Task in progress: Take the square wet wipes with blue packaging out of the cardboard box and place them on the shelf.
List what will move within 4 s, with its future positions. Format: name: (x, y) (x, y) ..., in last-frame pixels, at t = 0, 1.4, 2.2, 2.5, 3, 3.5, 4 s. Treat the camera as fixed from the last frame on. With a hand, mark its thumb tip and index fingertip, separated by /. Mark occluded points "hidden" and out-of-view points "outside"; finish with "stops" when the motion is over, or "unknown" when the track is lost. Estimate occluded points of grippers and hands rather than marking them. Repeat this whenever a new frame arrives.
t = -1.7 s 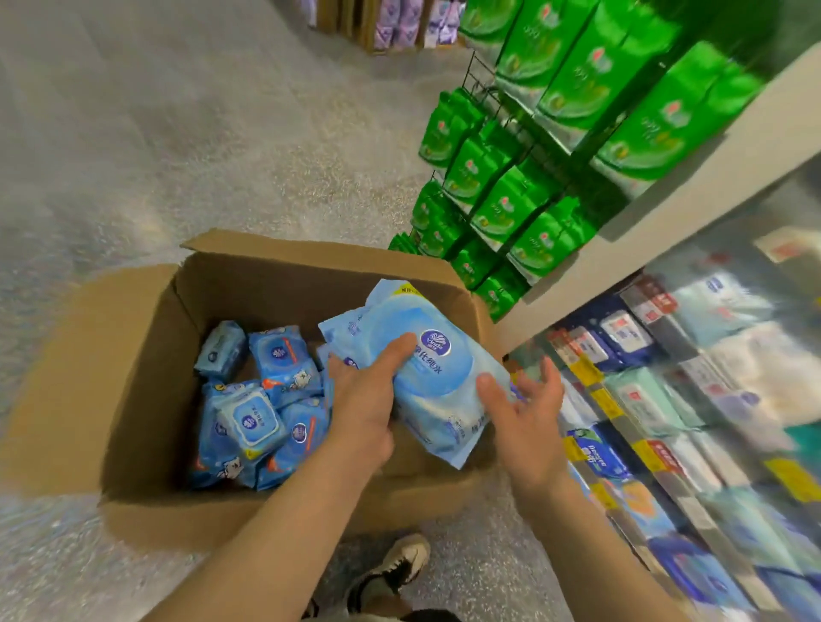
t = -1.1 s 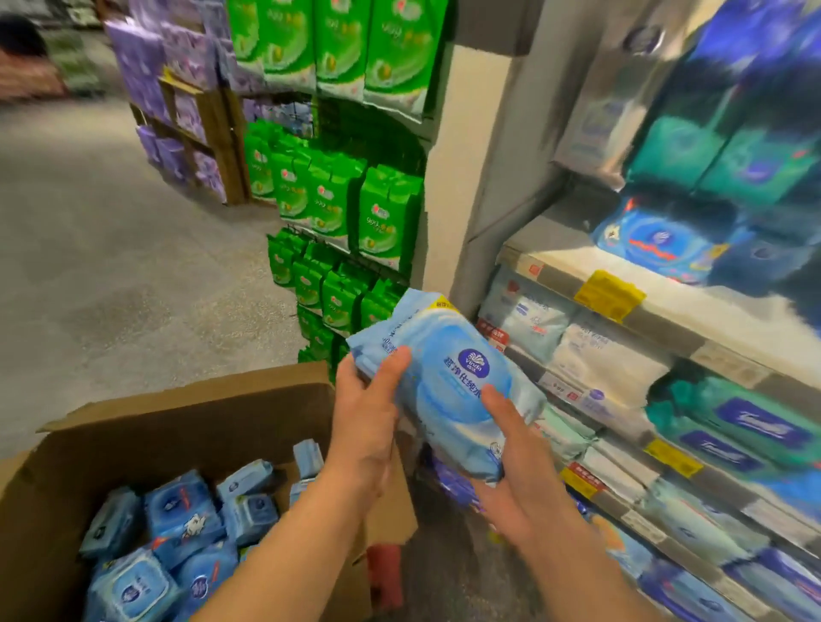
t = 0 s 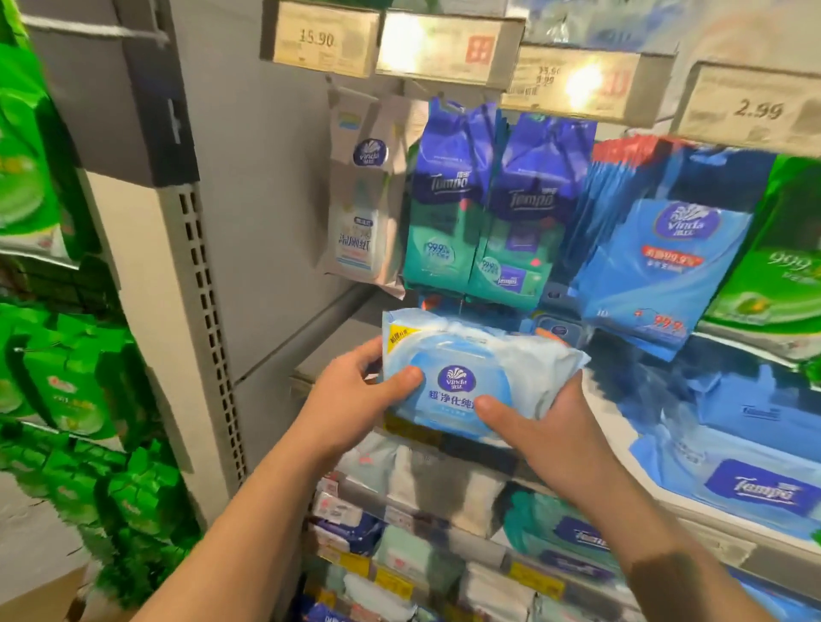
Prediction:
large pale blue wet wipes pack: (475, 378) (472, 360) (449, 333) stops
left hand: (418, 369)/(417, 348) (416, 342)/(411, 318) (426, 505)/(392, 434) outside unknown
right hand: (474, 405)/(520, 343) (458, 379)/(482, 356) (491, 508)/(498, 474) outside outside outside outside

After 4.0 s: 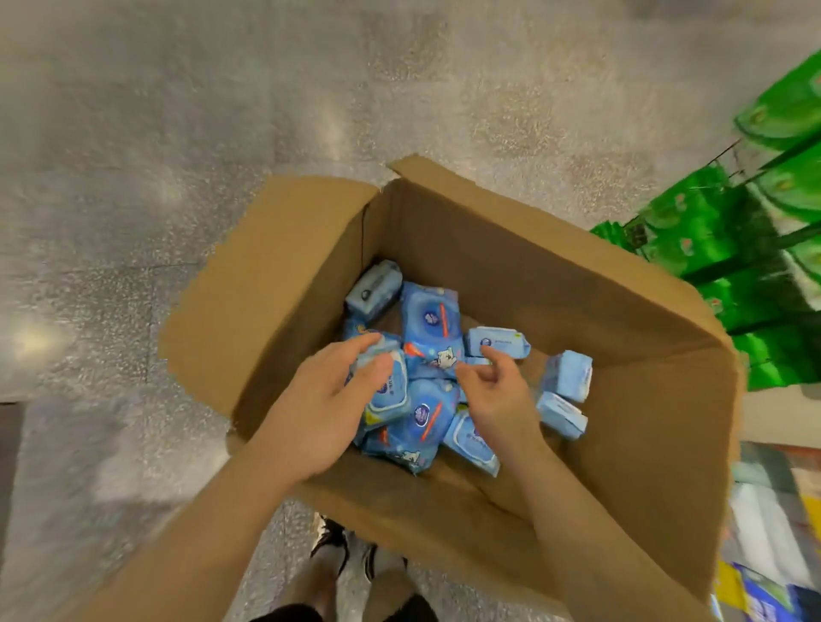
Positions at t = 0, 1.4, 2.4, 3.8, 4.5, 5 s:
blue cartoon wet wipes pack: (432, 328) (442, 338) outside hidden outside outside
left hand: (389, 350)/(382, 327) (393, 357)/(388, 351) outside unknown
right hand: (458, 367)/(479, 353) (437, 323)/(424, 335) unknown

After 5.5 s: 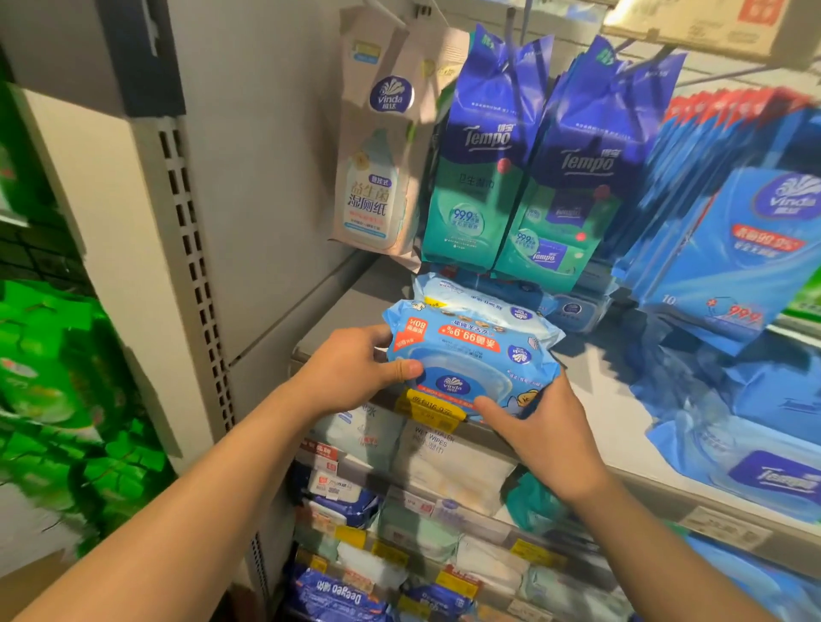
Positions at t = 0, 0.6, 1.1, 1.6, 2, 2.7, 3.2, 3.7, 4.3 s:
blue cartoon wet wipes pack: (467, 363) (448, 341) stops
left hand: (419, 365)/(410, 351) (463, 523)/(417, 433) outside unknown
right hand: (475, 403)/(513, 359) (529, 527)/(529, 475) outside outside outside outside outside outside outside

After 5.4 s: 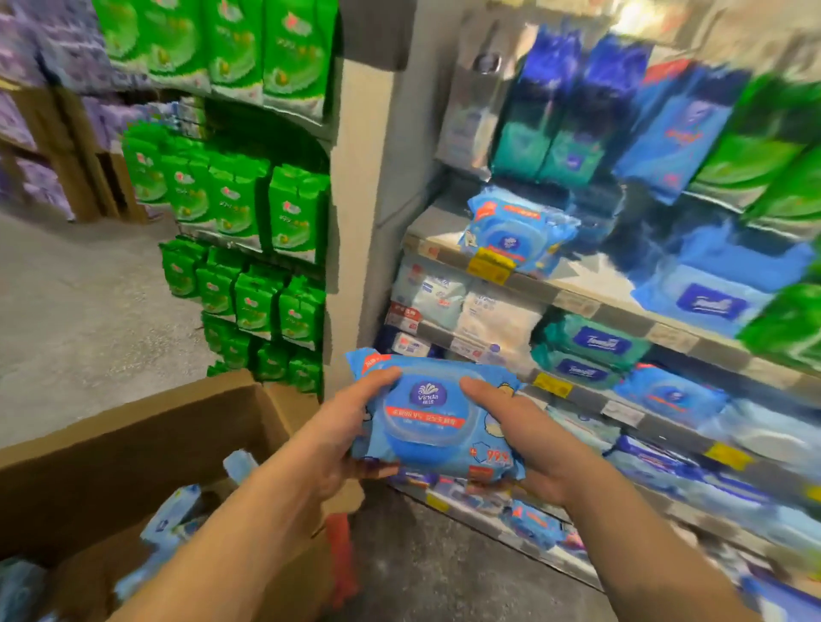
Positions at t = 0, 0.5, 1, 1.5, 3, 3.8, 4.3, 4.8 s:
blue cartoon wet wipes pack: (434, 415) (590, 385) (582, 295) (495, 243) (449, 193) (450, 199) (459, 198) (457, 190)
left hand: (398, 374)/(409, 401) (591, 362)/(570, 363) (573, 269)/(562, 269) (495, 235)/(482, 224) (459, 190)/(450, 202) (472, 207)/(434, 197) (457, 188)/(445, 206) (474, 284)/(456, 268)
right hand: (463, 381)/(446, 396) (641, 379)/(625, 369) (605, 281)/(608, 279) (522, 243)/(532, 227) (569, 211)/(570, 197) (577, 228)/(580, 212) (595, 252)/(596, 244) (593, 301)/(584, 286)

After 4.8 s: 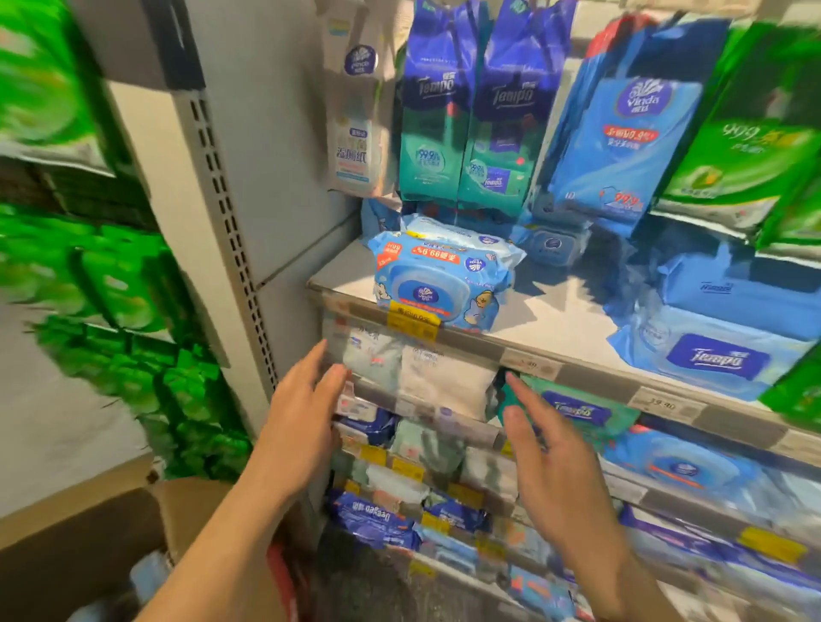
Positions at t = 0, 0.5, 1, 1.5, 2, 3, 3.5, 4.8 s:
blue cartoon wet wipes pack: hidden outside outside outside outside outside outside (323, 432)
left hand: (340, 382)/(339, 344) outside unknown
right hand: (513, 404)/(506, 371) outside/(289, 555) outside outside outside outside outside (372, 421)/(377, 388)

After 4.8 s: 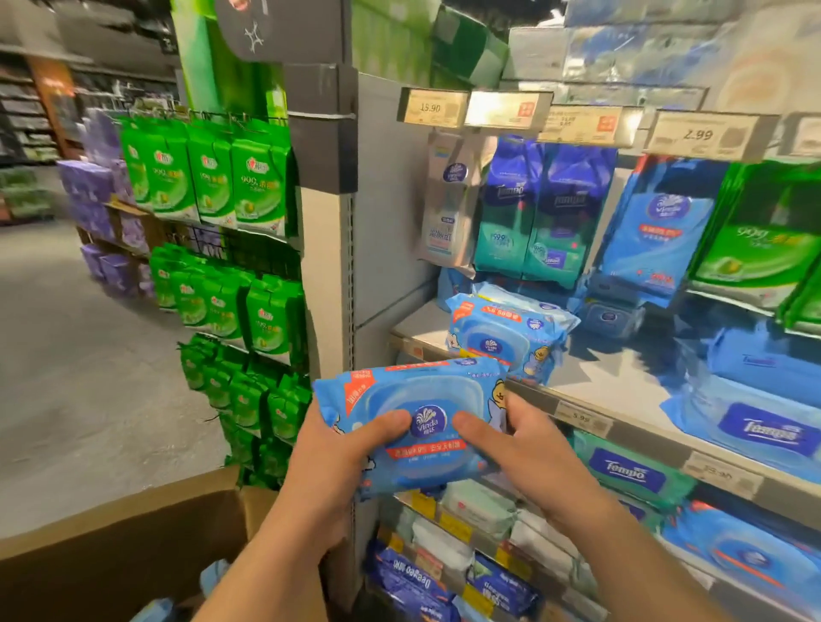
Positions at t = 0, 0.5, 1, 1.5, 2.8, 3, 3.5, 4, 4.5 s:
blue cartoon wet wipes pack: (417, 425) (387, 305) (424, 297) (440, 296) (435, 305) (435, 305) (435, 305) hidden hidden
left hand: (412, 427)/(393, 397) (402, 306)/(355, 292) (440, 297)/(398, 286) (440, 308)/(421, 298) (372, 533)/(360, 470) outside/(266, 542) outside outside outside
right hand: (455, 417)/(457, 398) (494, 345)/(492, 332) (546, 322)/(542, 313) (569, 316)/(563, 301) (473, 526)/(471, 475) (393, 612)/(397, 542) outside/(121, 604) outside outside

